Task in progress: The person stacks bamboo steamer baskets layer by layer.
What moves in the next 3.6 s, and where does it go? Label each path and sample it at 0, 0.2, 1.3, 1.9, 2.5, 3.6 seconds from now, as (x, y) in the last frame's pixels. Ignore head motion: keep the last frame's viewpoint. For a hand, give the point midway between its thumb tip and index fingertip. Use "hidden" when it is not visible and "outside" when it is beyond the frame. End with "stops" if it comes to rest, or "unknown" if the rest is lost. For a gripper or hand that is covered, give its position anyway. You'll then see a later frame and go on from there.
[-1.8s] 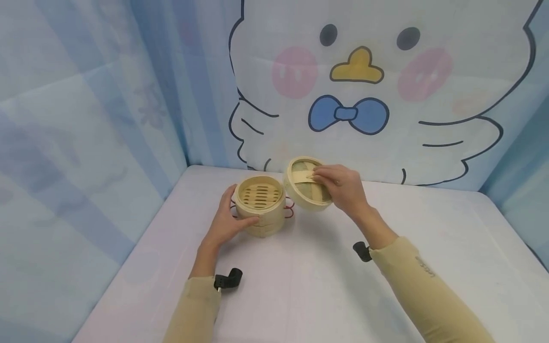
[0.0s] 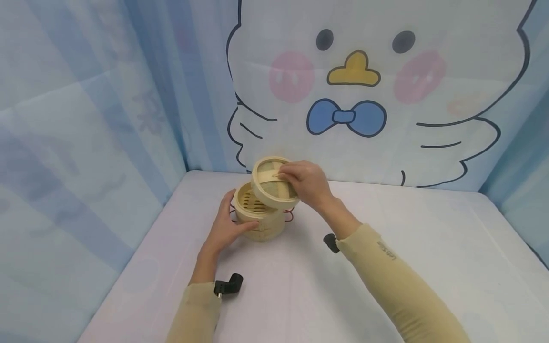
round bamboo steamer lid: (276, 182) (272, 184) (255, 190) stops
right hand: (280, 174) (275, 174) (257, 183) stops

